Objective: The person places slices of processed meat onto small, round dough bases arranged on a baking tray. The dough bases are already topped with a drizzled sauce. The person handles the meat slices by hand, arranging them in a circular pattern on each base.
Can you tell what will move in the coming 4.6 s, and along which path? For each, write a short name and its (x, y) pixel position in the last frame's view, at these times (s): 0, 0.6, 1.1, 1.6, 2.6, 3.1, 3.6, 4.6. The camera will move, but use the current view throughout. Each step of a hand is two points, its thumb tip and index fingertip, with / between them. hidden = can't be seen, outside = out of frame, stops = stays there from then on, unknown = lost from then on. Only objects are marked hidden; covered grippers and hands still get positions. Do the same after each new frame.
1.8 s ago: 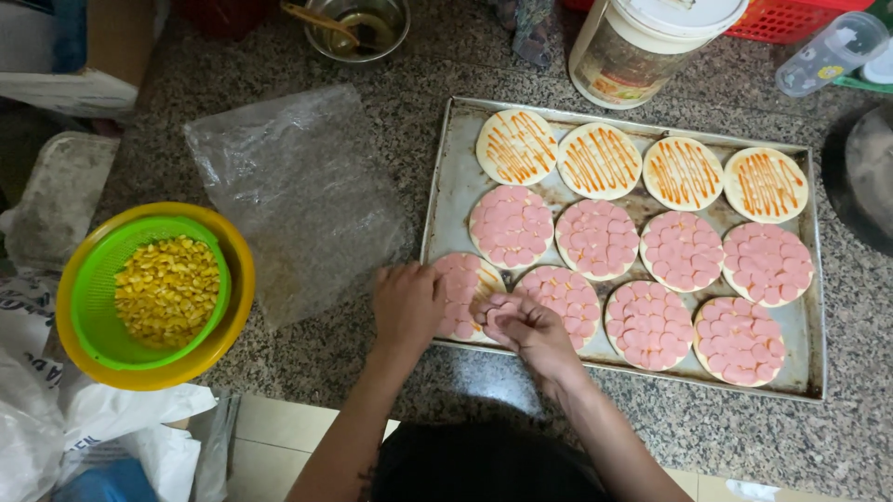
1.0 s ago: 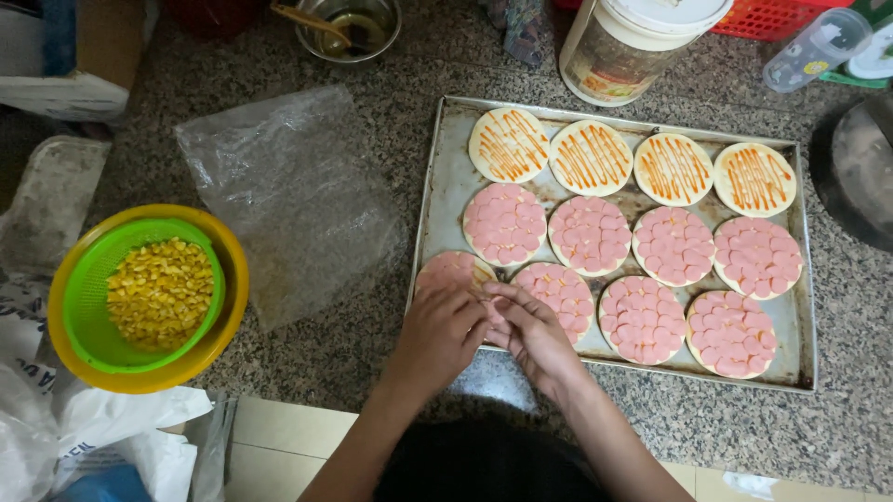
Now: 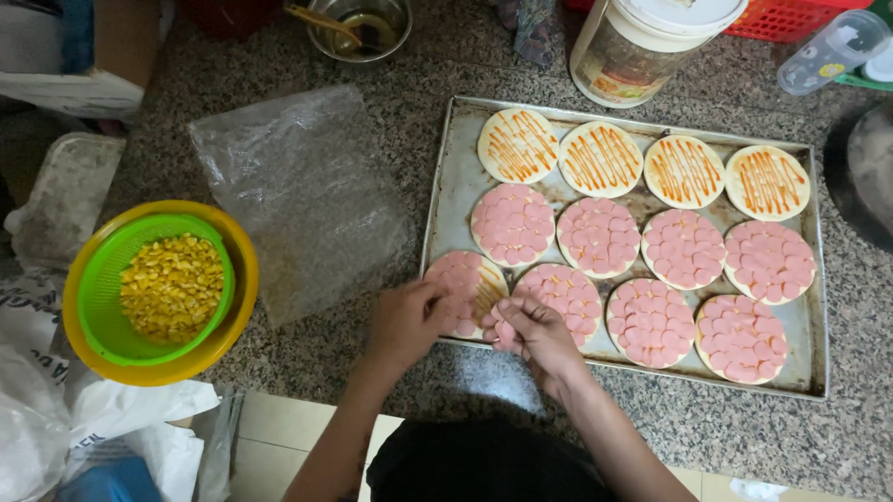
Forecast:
handful of pink meat slices: (504, 330) (501, 318) (509, 324) (514, 326) (538, 304) (535, 303) (530, 302) (539, 305)
left hand: (448, 296)/(446, 296) (436, 287)/(429, 294) (503, 309)/(494, 308) (506, 299)/(506, 299) (482, 267)/(470, 268) (478, 270)/(470, 275) (491, 278)/(492, 272) (479, 273)/(472, 275)
right hand: (500, 300)/(493, 310) (494, 312)/(488, 301) (504, 314)/(497, 304) (505, 308)/(496, 304) (546, 297)/(538, 286) (541, 293)/(532, 276) (546, 296)/(534, 284) (550, 297)/(543, 287)

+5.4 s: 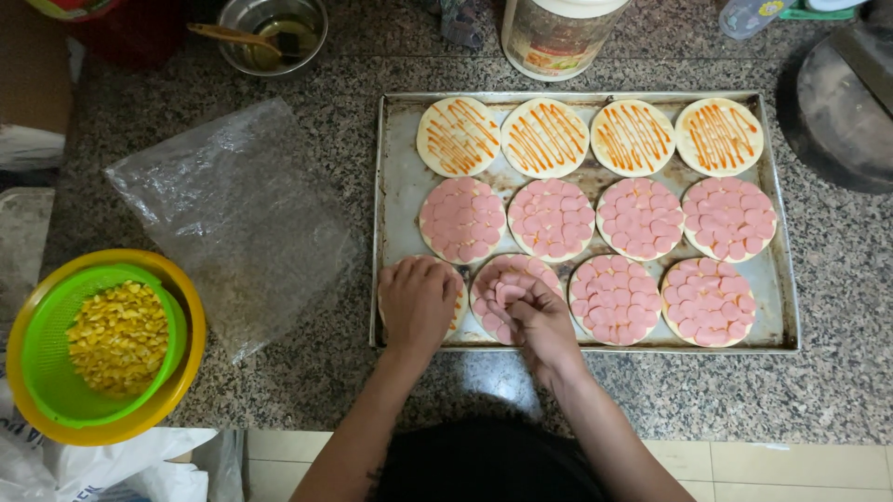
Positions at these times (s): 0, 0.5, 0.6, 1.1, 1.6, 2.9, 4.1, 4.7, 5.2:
handful of pink meat slices: (508, 294) (494, 298) (492, 299) (487, 301) (483, 304) (511, 300) (486, 304) (504, 294) (503, 295)
left hand: (458, 272)/(442, 283) (486, 316)/(492, 294) (485, 317)/(490, 297) (476, 287)/(474, 286) (476, 296)/(471, 300) (458, 296)/(448, 307) (478, 300)/(465, 305) (464, 321)/(455, 332) (452, 311)/(441, 321)
right hand: (500, 314)/(494, 280) (501, 308)/(491, 278) (501, 310)/(488, 281) (489, 303)/(477, 290) (488, 298)/(480, 295) (513, 286)/(510, 286) (483, 312)/(480, 294) (503, 297)/(499, 288) (502, 294)/(498, 288)

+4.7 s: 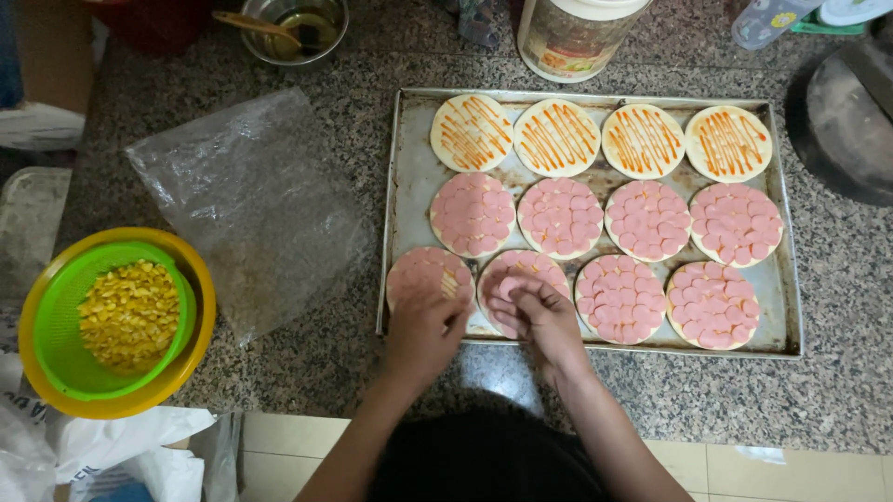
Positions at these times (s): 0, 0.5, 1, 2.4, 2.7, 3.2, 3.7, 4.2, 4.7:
handful of pink meat slices: (509, 290) (509, 291) (507, 292) (493, 303) (490, 308) (500, 298) (498, 300) (485, 302) hidden
left hand: (469, 314)/(460, 325) (458, 305)/(446, 314) (458, 322)/(454, 315) (487, 310)/(484, 301) (481, 305)/(482, 305) (447, 311)/(441, 316) (448, 310)/(437, 317) (474, 299)/(470, 299) (460, 277)/(444, 299)
right hand: (508, 293)/(504, 285) (507, 290)/(503, 284) (514, 289)/(504, 287) (494, 291)/(489, 297) (490, 297)/(485, 302) (506, 287)/(503, 296) (506, 289)/(501, 298) (480, 309)/(478, 301) (480, 303)/(475, 295)

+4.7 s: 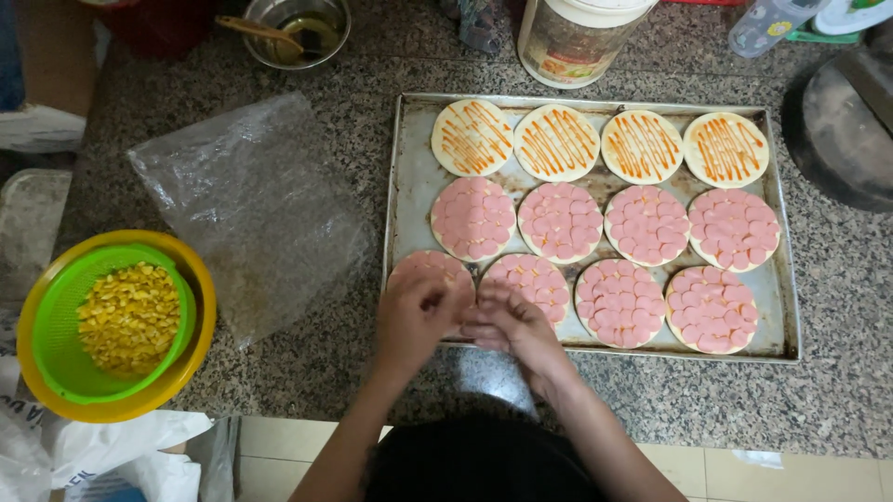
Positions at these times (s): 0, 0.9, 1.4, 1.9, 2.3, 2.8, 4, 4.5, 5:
handful of pink meat slices: hidden hidden hidden hidden outside outside hidden (511, 295) (509, 295)
left hand: (461, 280)/(446, 302) (446, 275)/(435, 287) (446, 282)/(449, 282) (567, 278)/(571, 271) (838, 320)/(833, 311) (877, 346)/(865, 337) (656, 306)/(637, 303) (510, 294)/(504, 297) (482, 285)/(474, 292)
right hand: (481, 306)/(476, 298) (505, 292)/(497, 294) (509, 291)/(499, 293) (694, 316)/(680, 312) outside outside (628, 277)/(604, 273) (512, 283)/(496, 275) (512, 286)/(499, 283)

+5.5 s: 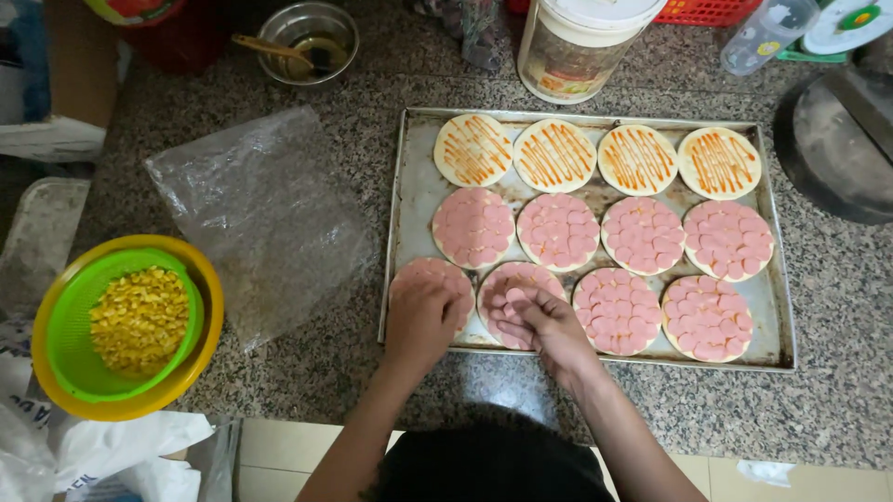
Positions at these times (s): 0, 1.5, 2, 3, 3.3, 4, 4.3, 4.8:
handful of pink meat slices: (513, 305) (505, 302) (505, 306) (538, 334) (564, 338) (570, 308) (558, 298) (546, 292)
left hand: (458, 301)/(452, 305) (465, 283)/(451, 297) (449, 308)/(439, 315) (533, 332)/(523, 329) (570, 333)/(567, 327) (595, 286)/(590, 275) (555, 279)/(557, 275) (539, 280)/(547, 264)
right hand: (511, 298)/(503, 292) (496, 298)/(491, 297) (505, 297)/(499, 299) (538, 321)/(532, 319) (562, 326)/(551, 327) (572, 302)/(560, 293) (566, 279)/(549, 279) (551, 270)/(534, 268)

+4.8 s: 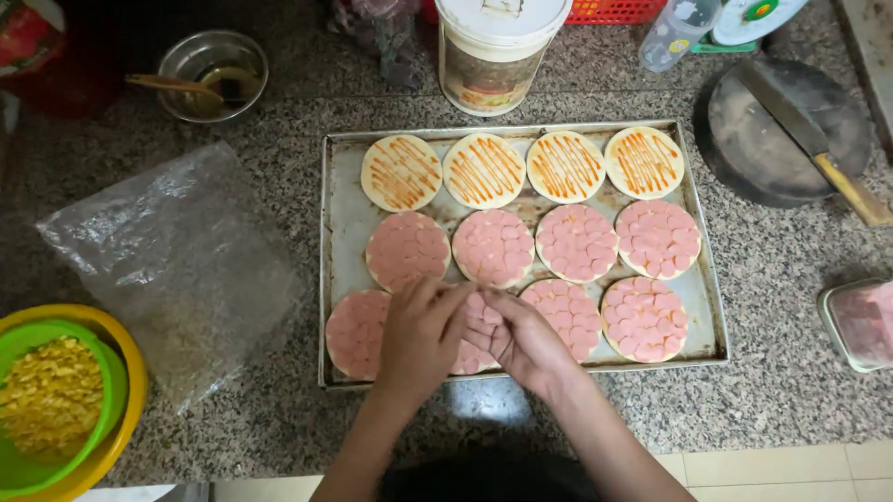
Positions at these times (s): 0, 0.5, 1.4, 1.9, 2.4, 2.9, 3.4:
handful of pink meat slices: (481, 312) (479, 316) (468, 318) (471, 312) (473, 315) (477, 316) (535, 330)
left hand: (465, 308)/(473, 291) (453, 307)/(451, 304) (400, 274)/(390, 278) (415, 272)/(413, 274) (409, 273)/(401, 285) (398, 285)/(401, 275) (386, 290)/(392, 278)
right hand: (484, 290)/(469, 289) (476, 305)/(462, 294) (461, 306)/(453, 299) (467, 312)/(456, 293) (470, 303)/(461, 296) (476, 301)/(467, 300) (527, 301)/(518, 306)

